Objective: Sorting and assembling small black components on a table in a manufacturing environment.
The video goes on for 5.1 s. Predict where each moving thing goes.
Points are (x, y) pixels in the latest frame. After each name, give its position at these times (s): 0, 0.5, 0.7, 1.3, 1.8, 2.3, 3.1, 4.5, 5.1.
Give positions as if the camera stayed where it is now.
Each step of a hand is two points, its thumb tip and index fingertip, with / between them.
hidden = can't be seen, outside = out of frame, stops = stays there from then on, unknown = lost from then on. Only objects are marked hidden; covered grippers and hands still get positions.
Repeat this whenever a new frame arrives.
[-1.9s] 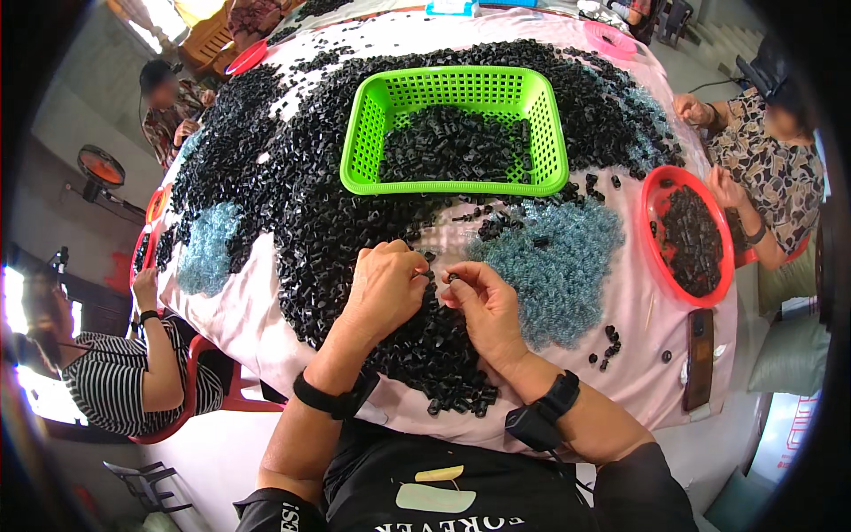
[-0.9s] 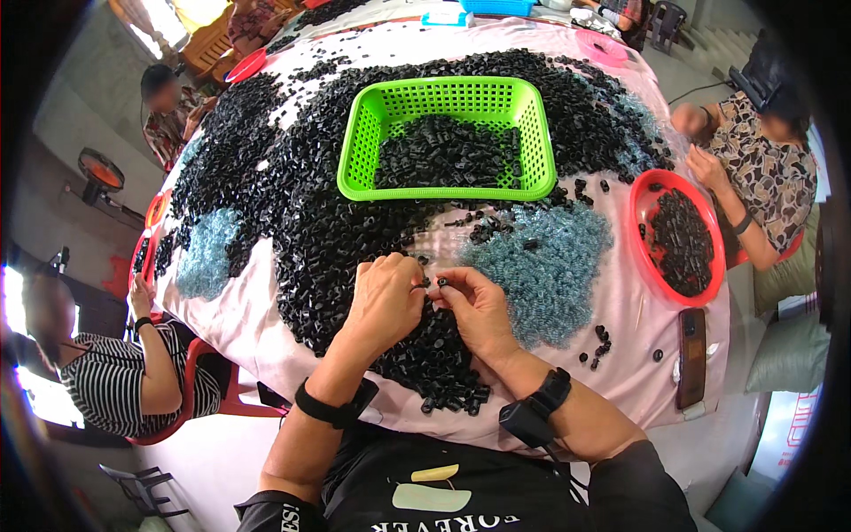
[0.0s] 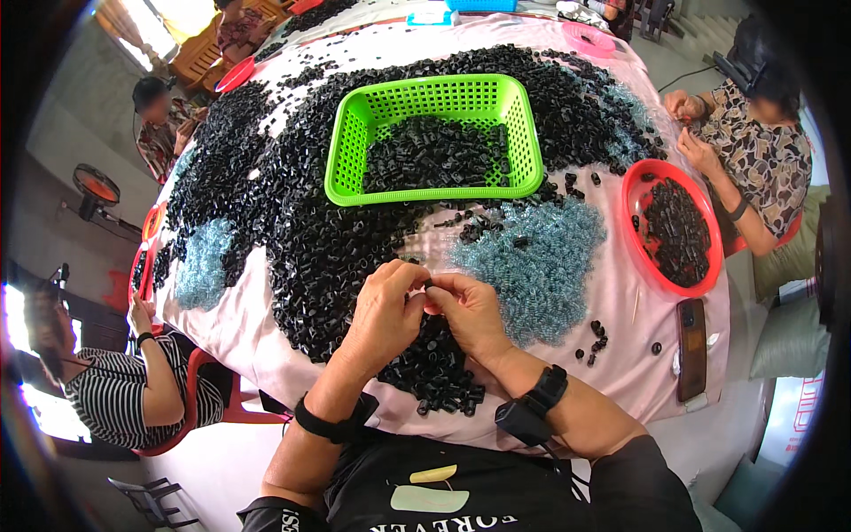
left hand: (418, 292)/(421, 277) (427, 305)/(430, 274) (424, 303)/(427, 272) (425, 307)/(429, 278) (425, 306)/(428, 279) (423, 303)/(425, 279) (427, 306)/(430, 278) (416, 280)/(416, 253) (404, 282)/(402, 274)
right hand: (428, 289)/(421, 282) (429, 285)/(422, 290) (427, 287)/(420, 292) (426, 289)/(420, 302) (426, 287)/(420, 302) (426, 290)/(417, 296) (425, 293)/(418, 299) (454, 267)/(445, 265) (455, 268)/(441, 255)

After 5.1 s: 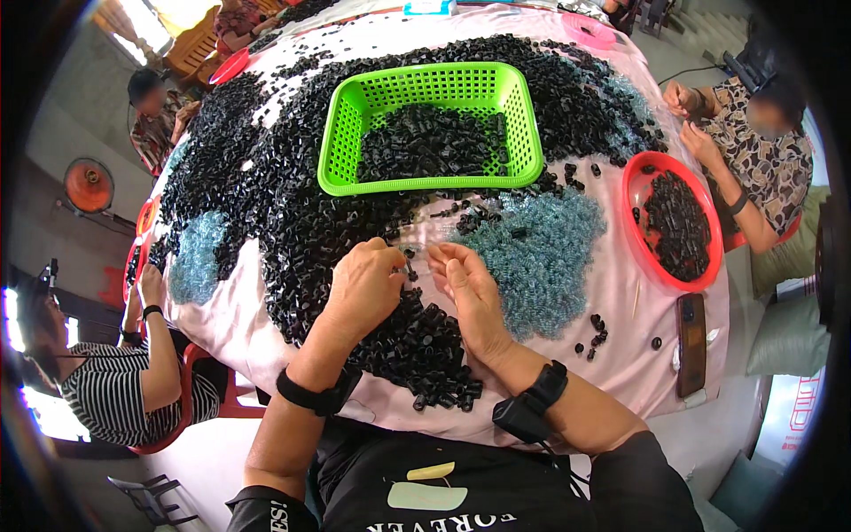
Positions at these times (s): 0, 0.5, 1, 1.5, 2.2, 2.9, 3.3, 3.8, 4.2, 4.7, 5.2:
left hand: (399, 273)/(397, 265) (393, 278)/(393, 273) (398, 276)/(398, 273) (409, 254)/(410, 245) (399, 270)/(397, 263) (413, 274)/(413, 269) (410, 266)/(408, 256) (417, 268)/(421, 252) (422, 269)/(430, 255) (410, 260)/(414, 249) (434, 252)/(433, 242)
right hand: (451, 259)/(437, 246) (439, 267)/(429, 254) (430, 279)/(422, 268) (424, 291)/(418, 277) (436, 273)/(433, 260) (425, 285)/(426, 269) (425, 285)/(428, 276) (423, 283)/(428, 276) (425, 282)/(427, 273) (423, 284)/(427, 276) (412, 306)/(416, 293)

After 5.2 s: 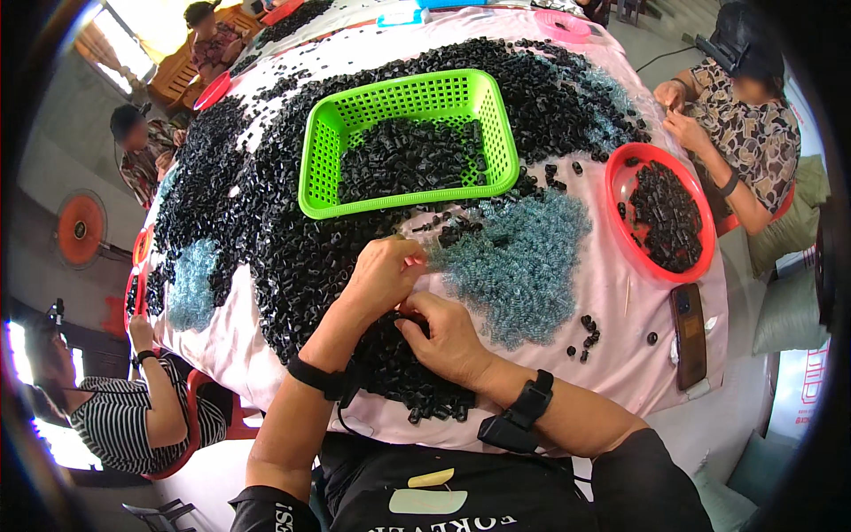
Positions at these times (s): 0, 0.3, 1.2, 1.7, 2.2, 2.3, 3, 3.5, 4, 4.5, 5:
left hand: (419, 266)/(419, 256) (419, 269)/(415, 257) (380, 305)/(383, 296) (395, 281)/(396, 274) (381, 288)/(383, 280) (380, 293)/(382, 285) (386, 331)/(394, 317) (345, 314)/(350, 301) (376, 319)/(379, 307) (385, 322)/(386, 304) (389, 325)/(383, 311)
right hand: (401, 322)/(404, 309) (407, 315)/(409, 307) (420, 297)/(422, 290) (422, 297)/(419, 288) (425, 290)/(422, 279) (426, 288)/(423, 278) (419, 302)/(416, 292) (414, 310)/(408, 299) (414, 302)/(412, 293) (415, 296)/(414, 290) (419, 294)/(419, 287)

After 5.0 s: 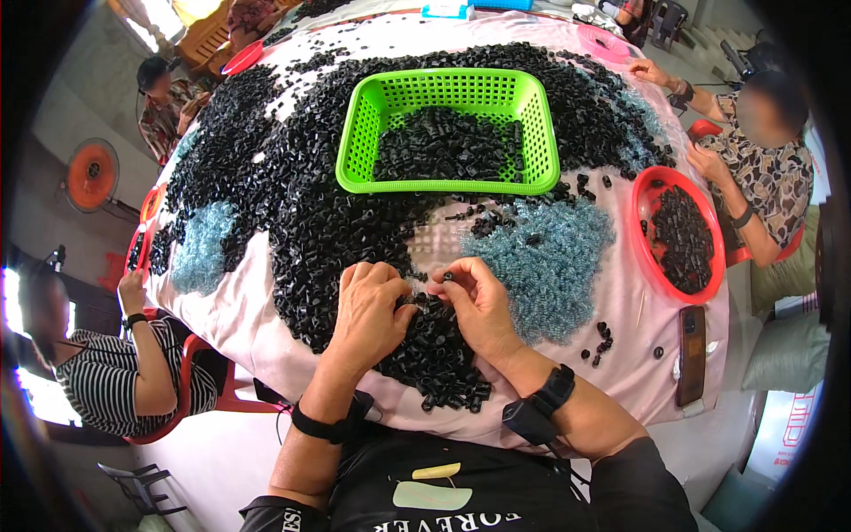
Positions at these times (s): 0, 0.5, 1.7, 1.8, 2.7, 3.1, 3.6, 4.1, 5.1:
small black plastic cap: (448, 277) (448, 276) (454, 272) (454, 272) (445, 279) (441, 282) (443, 279) (444, 284) (421, 309)
left hand: (409, 309)/(406, 294) (402, 296)/(404, 293) (408, 312)/(417, 305) (406, 312)/(416, 306) (406, 312)/(412, 302) (403, 309)/(407, 302) (392, 289)/(390, 284) (381, 294)/(385, 286) (418, 258)/(418, 253)
right hand: (444, 281)/(445, 275) (444, 281)/(444, 275) (451, 277)/(449, 268) (451, 277)/(449, 268) (443, 287)/(441, 278) (440, 290)/(434, 276) (440, 287)/(437, 278) (441, 292)/(439, 282) (424, 318)/(422, 302)

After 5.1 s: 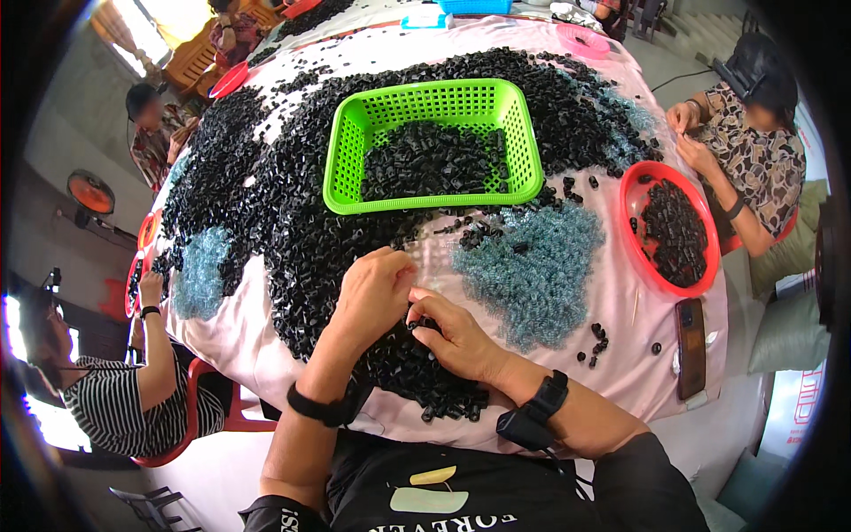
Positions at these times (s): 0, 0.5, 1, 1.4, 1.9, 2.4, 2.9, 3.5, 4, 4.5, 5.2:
small black plastic cap: (415, 323) (419, 315) (443, 288) (439, 288) (439, 285) (438, 284) (454, 280) (447, 284) (440, 288) stops
left hand: (409, 274)/(408, 268) (431, 268)/(429, 260) (401, 282)/(401, 276) (396, 303)/(399, 297) (395, 299)/(400, 294) (404, 318)/(408, 312) (407, 329)/(414, 325) (417, 335)/(420, 330) (377, 277)/(380, 265) (396, 242)/(399, 237) (402, 256)/(407, 246)
right hand: (418, 332)/(415, 317) (419, 325)/(417, 307) (439, 294)/(436, 287) (438, 293)/(438, 285) (436, 292)/(434, 286) (438, 290)/(435, 282) (450, 281)/(445, 278) (445, 287)/(440, 282) (438, 292)/(432, 284) (434, 294)/(429, 282) (438, 286)/(433, 279)

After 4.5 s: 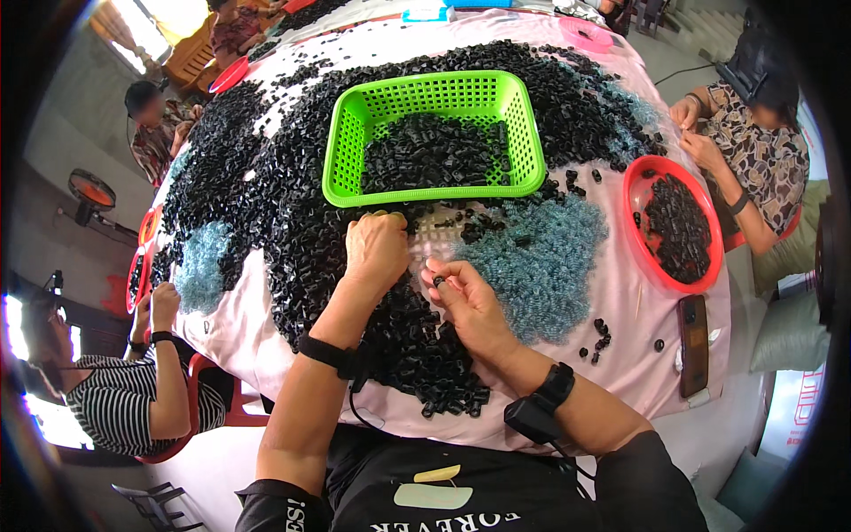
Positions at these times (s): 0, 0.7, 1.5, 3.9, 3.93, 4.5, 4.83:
left hand: (398, 234)/(401, 230) (404, 249)/(409, 238) (419, 277)/(421, 268) (430, 301)/(429, 266) (430, 301)/(429, 266) (429, 304)/(431, 274) (430, 303)/(431, 276)
right hand: (435, 286)/(431, 274) (440, 278)/(434, 272) (430, 289)/(424, 284) (435, 283)/(422, 285) (435, 283)/(422, 285) (434, 285)/(424, 293) (435, 283)/(424, 294)

